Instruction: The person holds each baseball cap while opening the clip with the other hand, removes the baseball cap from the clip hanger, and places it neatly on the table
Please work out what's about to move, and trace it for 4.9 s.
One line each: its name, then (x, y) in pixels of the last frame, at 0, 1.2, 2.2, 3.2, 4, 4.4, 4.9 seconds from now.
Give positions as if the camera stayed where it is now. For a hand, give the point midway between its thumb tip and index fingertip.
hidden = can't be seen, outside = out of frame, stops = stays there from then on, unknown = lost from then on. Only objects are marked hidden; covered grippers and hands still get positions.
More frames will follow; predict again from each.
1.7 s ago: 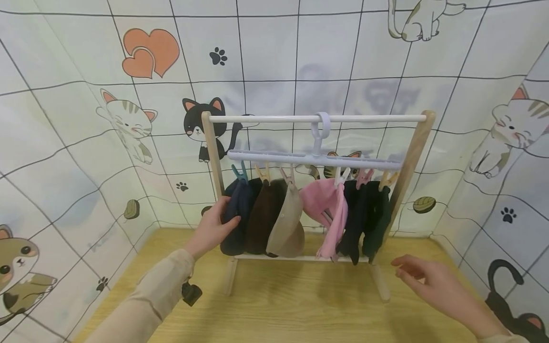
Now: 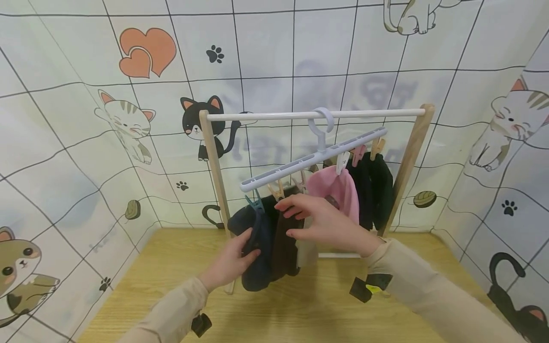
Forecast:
navy baseball cap: (255, 245) (252, 250) (248, 249) (245, 249) (249, 260) (249, 291) (245, 291)
left hand: (266, 243) (272, 247) (269, 248) (265, 252) (254, 252) (249, 261) (246, 263)
right hand: (286, 221) (255, 202) (246, 198) (251, 198) (253, 195) (251, 193) (252, 199)

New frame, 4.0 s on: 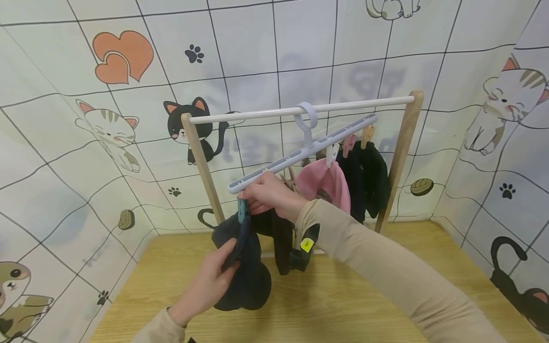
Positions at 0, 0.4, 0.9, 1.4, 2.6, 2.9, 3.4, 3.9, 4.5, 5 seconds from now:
navy baseball cap: (243, 264) (244, 296) (240, 296) (234, 299) (225, 306) stops
lavender plastic clip hanger: (309, 150) (309, 149) (309, 149) (307, 151) (302, 152) (298, 154) (292, 155) stops
left hand: (247, 257) (242, 265) (239, 267) (220, 279) (191, 301) (192, 298) (193, 300) (194, 308) (189, 303) (210, 281)
right hand: (242, 197) (241, 196) (242, 202) (241, 200) (226, 199) (230, 193) (265, 148) (264, 157) stops

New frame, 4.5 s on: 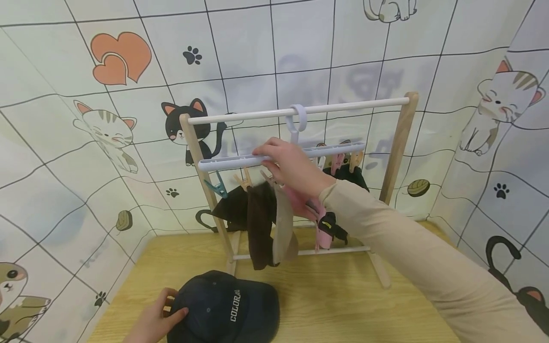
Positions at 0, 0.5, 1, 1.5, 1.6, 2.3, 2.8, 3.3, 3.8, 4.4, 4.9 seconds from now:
brown baseball cap: (256, 219) (256, 219) (256, 219) (258, 222) (258, 222) (255, 226) (252, 229) (252, 231) (252, 231) (248, 226) (239, 227)
left hand: (188, 303) (208, 282) (240, 244) (259, 220) (261, 218) (261, 220) (255, 226) (254, 229) (253, 226) (259, 230) (251, 233)
right hand: (260, 159) (259, 159) (262, 163) (261, 163) (261, 163) (265, 167) (260, 165) (252, 178) (246, 186) (244, 186) (240, 182)

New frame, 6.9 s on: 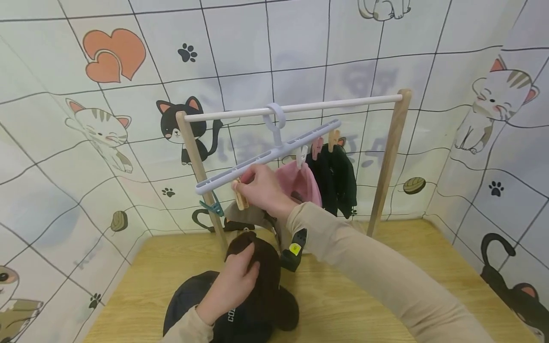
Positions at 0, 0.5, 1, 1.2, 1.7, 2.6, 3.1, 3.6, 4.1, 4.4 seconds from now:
brown baseball cap: (262, 281) (264, 288) (258, 286) (255, 288) (243, 292) (237, 301) (236, 303) stops
lavender plastic clip hanger: (276, 152) (277, 152) (277, 151) (277, 151) (277, 151) (267, 154) (264, 154) (266, 154) (267, 154) (273, 156)
left hand: (263, 253) (263, 261) (253, 258) (249, 261) (232, 268) (209, 285) (205, 286) (195, 287) (195, 283) (197, 282)
right hand: (241, 184) (238, 184) (237, 185) (237, 185) (237, 185) (231, 187) (281, 157) (287, 155) (292, 159) (303, 157)

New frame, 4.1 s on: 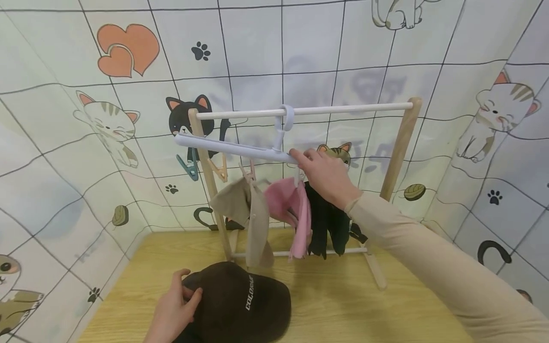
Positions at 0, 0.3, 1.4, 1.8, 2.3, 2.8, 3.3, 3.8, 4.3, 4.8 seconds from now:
beige baseball cap: (251, 213) (251, 213) (251, 213) (275, 216) (275, 213) (271, 208) (270, 204) (264, 214) (268, 219) (261, 215)
lavender plastic clip hanger: (275, 154) (281, 156) (301, 154) (301, 154) (303, 154) (304, 154) (304, 154) (296, 151) stops
left hand: (199, 281) (201, 279) (248, 232) (281, 205) (284, 196) (278, 203) (278, 205) (282, 200) (288, 202) (286, 205)
right hand: (300, 160) (311, 159) (331, 156) (330, 157) (332, 158) (329, 157) (294, 169) (276, 165) (278, 164) (278, 160)

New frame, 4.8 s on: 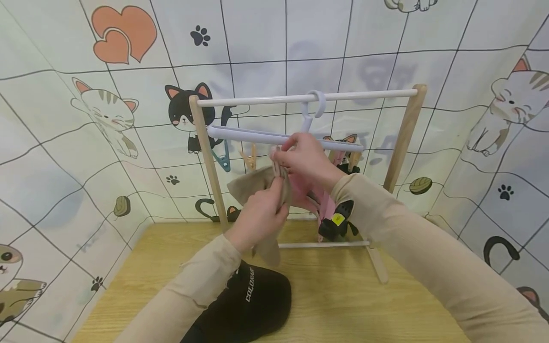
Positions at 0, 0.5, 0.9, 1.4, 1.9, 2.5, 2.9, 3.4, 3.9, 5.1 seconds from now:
beige baseball cap: (262, 210) (262, 209) (262, 217) (267, 229) (269, 268) (266, 280) (262, 279) (261, 292) (259, 295) (256, 297)
left hand: (288, 199) (285, 202) (280, 206) (282, 217) (279, 239) (269, 243) (252, 252) (240, 272) (229, 286) (226, 291)
right hand: (281, 152) (282, 154) (281, 160) (281, 159) (278, 157) (275, 160) (275, 160) (275, 161) (276, 160) (340, 157)

